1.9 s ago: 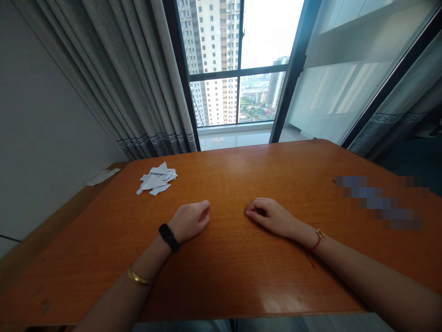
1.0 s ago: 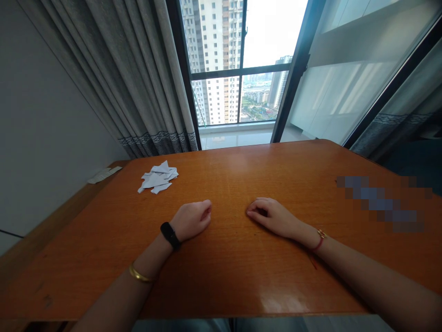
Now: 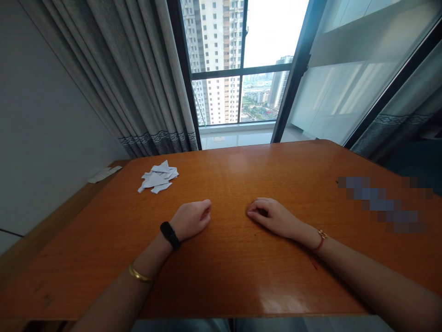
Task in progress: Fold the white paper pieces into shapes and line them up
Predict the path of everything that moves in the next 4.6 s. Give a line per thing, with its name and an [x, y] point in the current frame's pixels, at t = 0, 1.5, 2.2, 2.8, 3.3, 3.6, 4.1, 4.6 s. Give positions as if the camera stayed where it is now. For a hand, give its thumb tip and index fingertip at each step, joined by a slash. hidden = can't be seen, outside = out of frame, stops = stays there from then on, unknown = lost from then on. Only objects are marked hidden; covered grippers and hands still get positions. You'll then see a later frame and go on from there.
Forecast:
white paper airplane: hidden hidden [238, 194] [246, 187] [214, 183] [211, 183] hidden hidden
white paper airplane: hidden hidden hidden hidden [243, 196] [244, 197] [235, 194] [195, 177]
left hand: [208, 213]/[207, 216] [174, 173]/[172, 170] [220, 205]/[225, 193] [225, 212]/[212, 196] [219, 196]/[220, 197] [221, 198]/[217, 193] [239, 208]/[236, 203] [206, 189]/[205, 188]
right hand: [250, 214]/[249, 217] [249, 215]/[247, 218] [238, 210]/[243, 189] [251, 197]/[259, 196] [241, 201]/[245, 202] [248, 195]/[257, 204] [238, 200]/[243, 211] [237, 213]/[238, 199]

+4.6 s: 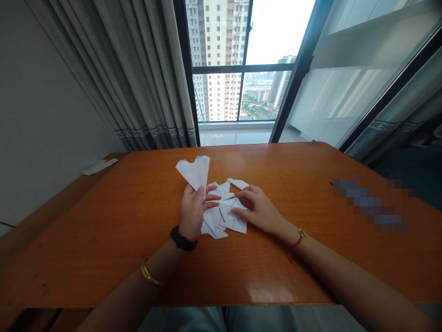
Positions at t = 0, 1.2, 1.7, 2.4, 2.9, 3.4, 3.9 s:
white paper airplane: hidden [229, 182] [228, 181] [229, 183] [274, 150] [276, 145] [276, 145]
white paper boat: [238, 184] [238, 184] [238, 184] [238, 184] [238, 184] [238, 184] [247, 192]
right hand: [235, 209]/[236, 195] [228, 199]/[237, 209] [236, 193]/[241, 186] [235, 189]/[236, 193] [276, 150]/[279, 152] [264, 167]/[264, 169] [252, 194]/[254, 190]

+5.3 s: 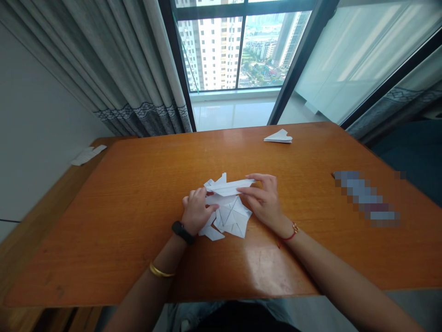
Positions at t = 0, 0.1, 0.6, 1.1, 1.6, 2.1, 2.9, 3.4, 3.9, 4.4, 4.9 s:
white paper boat: [230, 187] [227, 190] [224, 198] [231, 186] [228, 189] [185, 184] [187, 185] [195, 189] hidden hidden hidden
white paper boat: hidden hidden hidden [219, 190] [219, 190] [219, 190] [220, 191] [239, 173] [229, 208] [218, 197] [232, 194]
left hand: [217, 203]/[214, 193] [217, 201]/[215, 193] [213, 198]/[217, 191] [213, 196]/[214, 194] [235, 220]/[229, 210] [195, 185]/[203, 189] [191, 187]/[198, 178] [199, 189]/[206, 184] [231, 216]/[235, 223] [228, 208]/[228, 213] [228, 195]/[227, 194]
right hand: [247, 190]/[239, 191] [244, 193]/[237, 195] [241, 207]/[232, 206] [242, 201]/[243, 197] [242, 204]/[244, 199] [233, 216]/[236, 199] [224, 181]/[230, 178] [242, 159]/[247, 156] [225, 192]/[224, 187] [225, 203]/[223, 200] [239, 195]/[240, 193]

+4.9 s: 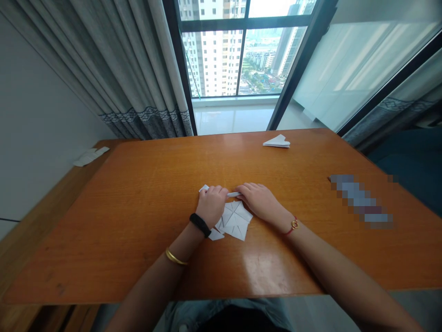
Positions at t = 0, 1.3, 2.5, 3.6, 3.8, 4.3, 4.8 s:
white paper boat: [232, 195] [276, 155] [281, 154] stops
folded white paper square: [233, 215] [233, 215] [247, 189] [183, 180] [189, 181] [197, 188] [210, 195]
folded white paper square: hidden hidden [240, 215] [240, 215] [240, 215] [237, 215] [246, 183]
V-shaped folded white paper: [216, 235] [216, 235] [216, 235] [207, 231] [238, 197] [250, 181] [250, 181]
left hand: [228, 196]/[227, 196] [210, 196]/[210, 188] [211, 225]/[208, 216] [184, 184]/[183, 181] [188, 186]/[186, 182] [199, 190]/[196, 186] [209, 197]/[208, 190]
right hand: [239, 196]/[239, 195] [281, 146]/[284, 138] [253, 186]/[253, 190] [210, 231]/[206, 224] [237, 200]/[232, 196] [237, 227]/[240, 209] [253, 195]/[250, 194]

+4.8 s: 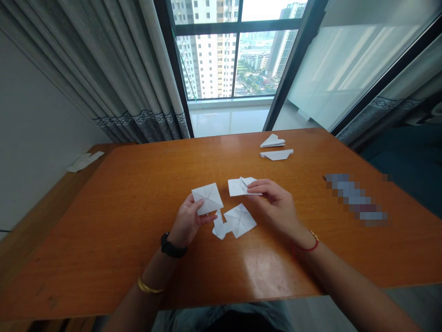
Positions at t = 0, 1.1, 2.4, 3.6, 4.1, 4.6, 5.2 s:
folded white paper square: [240, 187] [221, 209] [231, 199] [213, 203] hidden hidden hidden
folded white paper square: [240, 220] [240, 220] [240, 220] [247, 225] [229, 212] [232, 197] [271, 175]
left hand: [206, 200]/[206, 193] [223, 210]/[223, 202] [222, 206]/[222, 199] [215, 201]/[211, 194] [221, 205]/[223, 201] [228, 202]/[225, 187] [225, 201]/[224, 192]
right hand: [250, 197]/[247, 196] [231, 212]/[239, 205] [250, 205]/[244, 208] [248, 217]/[247, 209] [233, 204]/[234, 194] [237, 199]/[237, 198] [272, 175]/[277, 179]

